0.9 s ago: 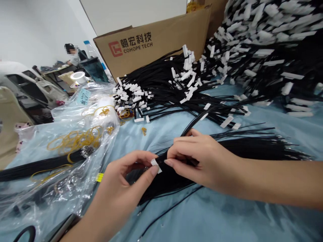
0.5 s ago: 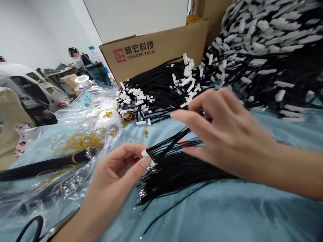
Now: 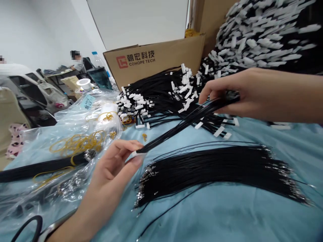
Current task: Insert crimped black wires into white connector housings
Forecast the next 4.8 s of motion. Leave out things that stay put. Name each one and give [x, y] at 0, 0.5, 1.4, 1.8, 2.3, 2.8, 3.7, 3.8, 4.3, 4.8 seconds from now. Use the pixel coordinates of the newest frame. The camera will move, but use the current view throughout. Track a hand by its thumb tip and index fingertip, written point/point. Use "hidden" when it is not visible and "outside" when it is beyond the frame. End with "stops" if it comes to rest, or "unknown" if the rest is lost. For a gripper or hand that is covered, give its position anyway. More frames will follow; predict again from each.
white connector with attached black wires: [174, 131] [173, 132] [161, 148] [161, 149] [161, 150] [160, 152] stops
single crimped black wire: hidden hidden hidden hidden hidden [168, 164] [170, 155] [170, 154] [170, 156] [169, 158]
left hand: [140, 154]/[135, 151] [142, 152]/[140, 152] [150, 155]/[149, 151] [150, 157]/[149, 151] [151, 157]/[149, 151] [151, 156]/[150, 153] [151, 159]/[150, 153] [151, 159]/[150, 153] [152, 158]/[151, 152] [153, 160]/[154, 155]
right hand: [211, 109]/[204, 103] [206, 95]/[214, 90] [176, 158]/[172, 164] [175, 158]/[179, 165] [175, 160]/[181, 167] [174, 163]/[180, 170] [176, 155]/[181, 162] [176, 155]/[181, 163] [175, 156]/[180, 162] [175, 158]/[180, 166]

